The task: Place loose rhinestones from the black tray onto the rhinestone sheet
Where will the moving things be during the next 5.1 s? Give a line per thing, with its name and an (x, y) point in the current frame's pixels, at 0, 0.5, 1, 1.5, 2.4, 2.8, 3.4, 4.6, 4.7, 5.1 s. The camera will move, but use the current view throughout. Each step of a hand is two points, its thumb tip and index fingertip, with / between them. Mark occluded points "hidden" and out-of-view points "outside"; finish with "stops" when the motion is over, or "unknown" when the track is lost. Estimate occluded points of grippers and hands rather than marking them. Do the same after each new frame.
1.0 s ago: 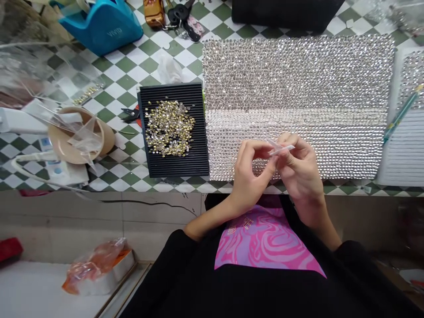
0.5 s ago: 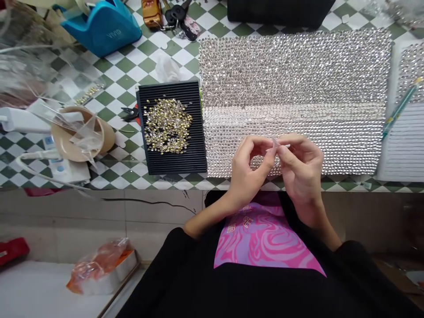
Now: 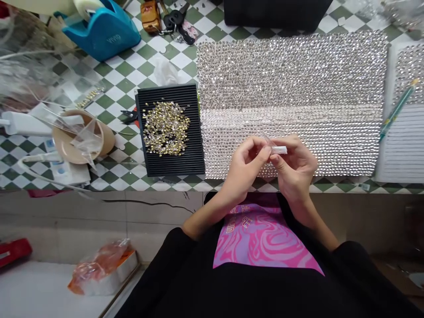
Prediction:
clear plastic glue cone: (277, 149) (275, 129) (259, 125) (259, 125) (264, 125) (267, 126) (271, 126) (281, 125) (281, 125) (284, 125)
left hand: (277, 144)/(269, 155) (257, 156)/(265, 147) (257, 173)/(269, 166) (257, 172)/(269, 166) (258, 172)/(270, 166) (257, 172)/(269, 166) (268, 168)/(274, 156) stops
right hand: (269, 156)/(273, 143) (267, 132)/(268, 130) (256, 125)/(258, 129) (257, 125)/(260, 130) (263, 124)/(267, 131) (267, 123)/(269, 131) (271, 123)/(273, 131) (281, 124)/(285, 130) (282, 124)/(286, 131) (285, 123)/(288, 131)

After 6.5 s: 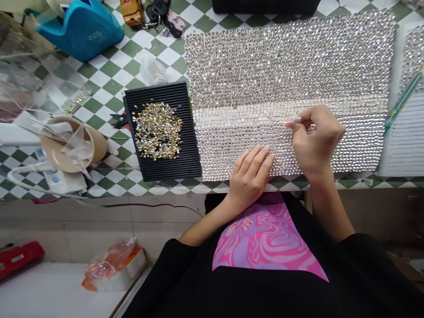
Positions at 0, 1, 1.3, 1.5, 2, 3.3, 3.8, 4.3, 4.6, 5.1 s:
clear plastic glue cone: (295, 122) (308, 133) (309, 142) (303, 147) (288, 146) (277, 149) (295, 135) (296, 136) (306, 139) (314, 138)
left hand: (266, 167)/(273, 156) (297, 151)/(296, 138) (306, 146)/(305, 141) (302, 146)/(301, 147) (286, 138)/(284, 142) (270, 132)/(266, 136) (299, 161)/(287, 173) (300, 162)/(291, 174) (291, 174)/(291, 165) (291, 162)/(295, 163)
right hand: (297, 120)/(298, 129) (302, 135)/(304, 126) (301, 149)/(329, 127) (296, 159)/(316, 148) (289, 156)/(296, 145) (288, 162)/(286, 170) (298, 159)/(302, 176) (291, 164)/(290, 176) (298, 161)/(294, 177) (298, 168)/(313, 157)

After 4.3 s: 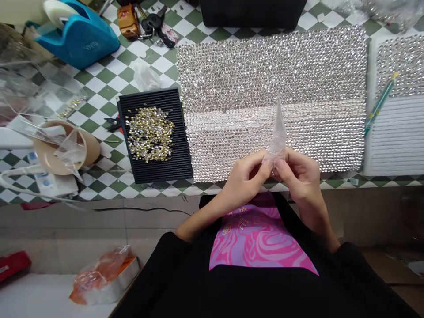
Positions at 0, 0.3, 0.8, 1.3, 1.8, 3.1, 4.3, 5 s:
clear plastic glue cone: (278, 138) (286, 141) (292, 140) (287, 163) (302, 162) (278, 157) (268, 159) (278, 164)
left hand: (280, 162)/(276, 174) (274, 174)/(272, 165) (273, 162)/(276, 163) (280, 169)/(273, 161) (292, 190)/(292, 190) (281, 178)/(277, 174) (272, 166)/(260, 165) (279, 167)/(273, 166)
right hand: (274, 164)/(275, 176) (280, 162)/(279, 177) (280, 168)/(292, 157) (282, 169)/(302, 165) (293, 190)/(296, 190) (280, 171)/(282, 170) (268, 171)/(269, 170) (278, 166)/(301, 163)

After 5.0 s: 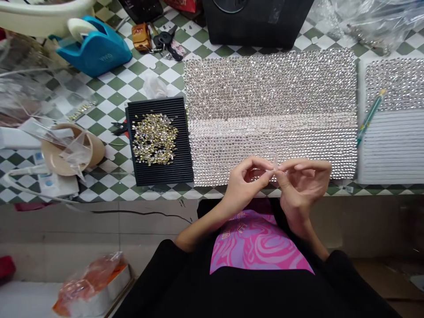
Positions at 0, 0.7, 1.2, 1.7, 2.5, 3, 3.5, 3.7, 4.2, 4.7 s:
clear plastic glue cone: (276, 170) (278, 168) (286, 131) (275, 133) (272, 135) (276, 135) (279, 136) (280, 136) (291, 133) (290, 139)
left hand: (277, 173)/(271, 172) (279, 165)/(269, 168) (265, 169)/(276, 161) (265, 169)/(274, 154) (267, 169)/(273, 154) (267, 167)/(271, 154) (265, 166)/(271, 153) stops
right hand: (276, 172)/(297, 169) (269, 171)/(273, 162) (277, 133)/(283, 129) (272, 131)/(275, 135) (271, 132)/(276, 140) (275, 132)/(281, 141) (280, 132)/(288, 141) (281, 132)/(289, 142) (288, 129)/(296, 139) (286, 142)/(285, 136)

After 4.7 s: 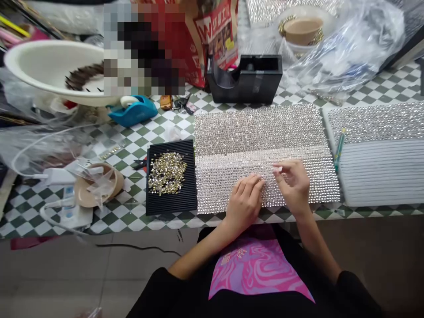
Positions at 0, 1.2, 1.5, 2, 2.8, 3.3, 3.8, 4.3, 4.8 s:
clear plastic glue cone: (278, 169) (288, 156) (283, 141) (285, 131) (295, 140) (286, 161) (282, 174) (287, 173) (286, 164)
left hand: (258, 192)/(265, 181) (280, 162)/(291, 155) (272, 151)/(285, 149) (280, 141)/(282, 144) (279, 164)/(283, 167) (285, 169)/(275, 188) (283, 183)/(275, 198) (288, 192)/(280, 208) (276, 217)/(274, 218)
right hand: (274, 171)/(274, 166) (303, 158)/(290, 147) (287, 148)/(278, 145) (293, 130)/(282, 121) (280, 149)/(278, 161) (286, 155)/(281, 174) (291, 158)/(274, 166) (289, 166)/(275, 171) (286, 168)/(285, 170)

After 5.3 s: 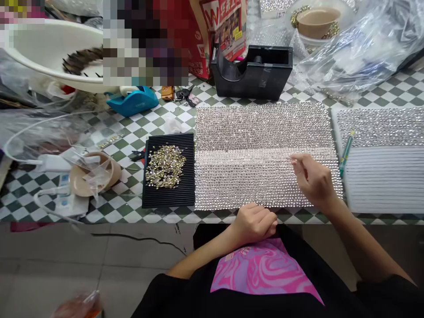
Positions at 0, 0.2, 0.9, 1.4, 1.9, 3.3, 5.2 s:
clear plastic glue cone: (293, 159) (291, 162) (283, 164) (276, 164) (273, 165) (285, 172) hidden
left hand: (276, 222)/(271, 223) (277, 220)/(270, 223) (277, 219)/(270, 223) (276, 218)/(270, 223) (276, 218)/(271, 223) (271, 202)/(268, 193) (130, 191)/(129, 180)
right hand: (293, 163)/(287, 162) (290, 165)/(287, 163) (282, 167)/(283, 171) (276, 165)/(278, 171) (274, 165)/(275, 171) (283, 181)/(273, 171) unknown

